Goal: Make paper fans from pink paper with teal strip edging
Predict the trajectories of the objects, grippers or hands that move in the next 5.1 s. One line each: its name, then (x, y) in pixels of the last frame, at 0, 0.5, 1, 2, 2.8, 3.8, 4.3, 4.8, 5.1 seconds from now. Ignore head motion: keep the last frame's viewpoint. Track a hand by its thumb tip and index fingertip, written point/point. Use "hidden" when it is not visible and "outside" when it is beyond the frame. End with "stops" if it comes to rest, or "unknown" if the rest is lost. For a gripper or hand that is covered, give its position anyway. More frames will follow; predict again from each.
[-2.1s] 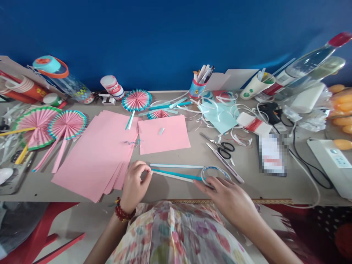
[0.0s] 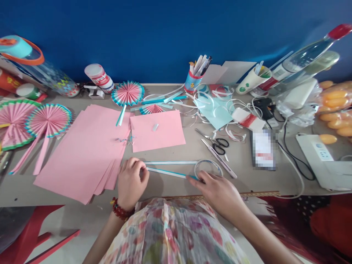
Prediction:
roll of double-sided tape: (208, 170) (208, 170) (208, 170) (208, 171) (221, 171) (222, 174) (224, 172) stops
left hand: (144, 168)/(145, 170) (144, 168)/(145, 170) (144, 169)/(145, 170) (174, 189)/(188, 185) (176, 202)/(188, 186) (187, 206)/(192, 187) (192, 206)/(199, 185) (193, 206)/(199, 187) (194, 208)/(202, 186)
right hand: (208, 184)/(189, 178) (206, 184)/(189, 177) (205, 184)/(188, 176) (201, 184)/(188, 177) (214, 181)/(209, 180) (211, 181)/(208, 175) (212, 179)/(209, 179) (210, 178)/(209, 178) (208, 177)/(209, 177)

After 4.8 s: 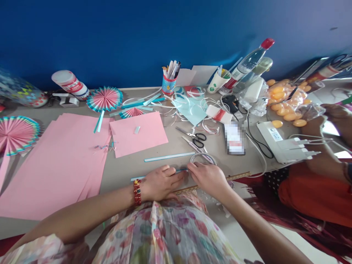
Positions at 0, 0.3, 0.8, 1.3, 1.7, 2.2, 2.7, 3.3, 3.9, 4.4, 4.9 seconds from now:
roll of double-sided tape: (202, 162) (202, 162) (202, 162) (203, 166) (205, 156) (195, 116) (185, 98) (183, 102) stops
teal paper strip: (170, 156) (170, 156) (170, 156) (170, 156) (170, 156) (170, 156) (170, 156) (155, 162) (155, 153) (166, 142) (164, 148)
teal paper strip: (162, 175) (161, 175) (162, 175) (160, 174) (160, 176) (177, 169) (155, 179) stops
small pink paper sheet: (139, 133) (139, 133) (139, 133) (139, 133) (139, 133) (139, 133) (139, 133) (139, 133) (139, 133) (151, 146) (154, 152)
small pale teal paper scrap: (137, 130) (137, 130) (137, 130) (137, 130) (137, 130) (137, 130) (137, 130) (137, 130) (137, 130) (148, 139) hidden
left hand: (179, 200)/(184, 180) (181, 201)/(186, 179) (184, 201)/(188, 178) (185, 205)/(188, 178) (181, 202)/(186, 179) (175, 190)/(179, 176) (157, 176)/(162, 173) (147, 166)/(148, 159) (146, 157)/(146, 159) (152, 165)/(152, 146) (132, 146)/(131, 134)
right hand: (192, 170)/(192, 171) (191, 170)/(192, 170) (191, 172)/(192, 174) (195, 175)/(195, 179) (214, 167)/(212, 162) (195, 117)/(194, 113) (175, 107)/(175, 95) (162, 160)/(160, 162) (162, 155)/(158, 159) (175, 143)/(170, 145) (173, 149)/(169, 151)

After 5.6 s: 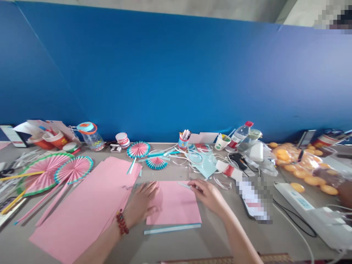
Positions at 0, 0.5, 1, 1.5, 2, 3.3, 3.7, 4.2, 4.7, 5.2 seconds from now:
teal paper strip: (187, 186) (173, 189) (174, 183) (175, 185) (164, 190) (166, 192) (165, 178) (118, 186) (161, 190) (161, 188)
white tape backing strip: hidden hidden hidden hidden hidden hidden (188, 171) (203, 152) hidden hidden
left hand: (157, 207)/(161, 189) (163, 185)/(162, 192) (155, 179)/(152, 186) (158, 181)/(158, 188) (163, 188)/(164, 192) (164, 193)/(165, 198) (147, 184)/(149, 186) (105, 190)/(107, 188) (150, 185)/(153, 189) (154, 189)/(157, 188)
right hand: (193, 188)/(188, 187) (184, 190)/(180, 190) (194, 184)/(193, 184) (196, 180)/(193, 180) (169, 189)/(165, 191) (171, 192)/(168, 196) (203, 168)/(202, 169) (210, 153)/(208, 153) (166, 194)/(165, 183) (167, 189)/(165, 189)

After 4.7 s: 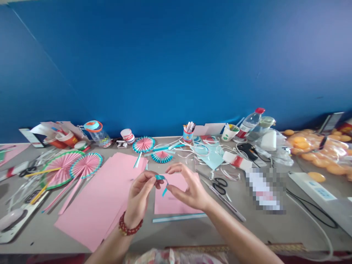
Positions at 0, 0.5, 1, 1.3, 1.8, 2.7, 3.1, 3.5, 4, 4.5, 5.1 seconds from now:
teal paper strip: (164, 181) (165, 180) (182, 206) (173, 199) (161, 173) (175, 170) (178, 178) (174, 188) (173, 180) (172, 174) (173, 179)
left hand: (154, 177)/(157, 180) (158, 181)/(161, 180) (161, 179)/(163, 180) (153, 175)/(155, 177) (135, 168)/(135, 168) (150, 170)/(149, 171) (156, 180)/(155, 180) (151, 186)/(151, 185) (154, 188)/(156, 184) (154, 188)/(155, 186) (151, 178)/(151, 179)
right hand: (170, 185)/(169, 174) (171, 180)/(169, 181) (168, 181)/(167, 180) (169, 182)/(170, 174) (183, 187)/(185, 184) (201, 172)/(202, 171) (201, 175)/(199, 170) (196, 186)/(193, 180) (191, 169)/(189, 163) (187, 165)/(186, 161) (197, 177)/(195, 174)

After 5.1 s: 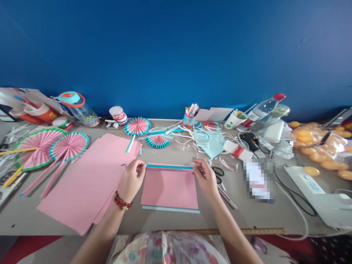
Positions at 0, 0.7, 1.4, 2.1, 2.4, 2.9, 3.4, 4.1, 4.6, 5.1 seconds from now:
teal paper strip: (169, 167) (171, 164) (172, 160) stops

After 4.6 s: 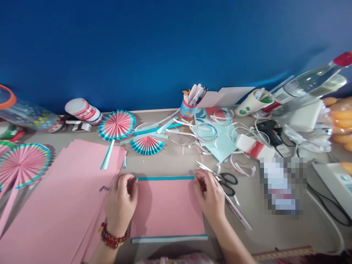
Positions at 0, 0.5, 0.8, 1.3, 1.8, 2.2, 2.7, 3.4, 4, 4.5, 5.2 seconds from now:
teal paper strip: (166, 178) (166, 178) (166, 178) (165, 178) (166, 181) (160, 185) (160, 187) (165, 191) (165, 191) (166, 191) (155, 174)
small pink paper sheet: (167, 206) (167, 206) (167, 206) (167, 206) (167, 206) (167, 206) (167, 206) (167, 211) (167, 226) (167, 225) (161, 198)
left hand: (136, 181)/(134, 178) (136, 180)/(134, 178) (136, 181)/(134, 179) (136, 181)/(134, 179) (134, 181)/(133, 179) (131, 182)/(133, 182) (111, 190)/(117, 180) (146, 200)/(138, 175) (112, 162)/(119, 159) (161, 221)/(173, 208) (136, 231)/(147, 218)
right hand: (198, 180)/(194, 173) (198, 179)/(194, 172) (198, 179)/(193, 172) (196, 179)/(193, 169) (201, 180)/(197, 167) (192, 187)/(185, 179) (191, 189)/(185, 178) (185, 191)/(192, 173) (220, 169)/(210, 152) (184, 224)/(175, 218) (176, 249)/(172, 250)

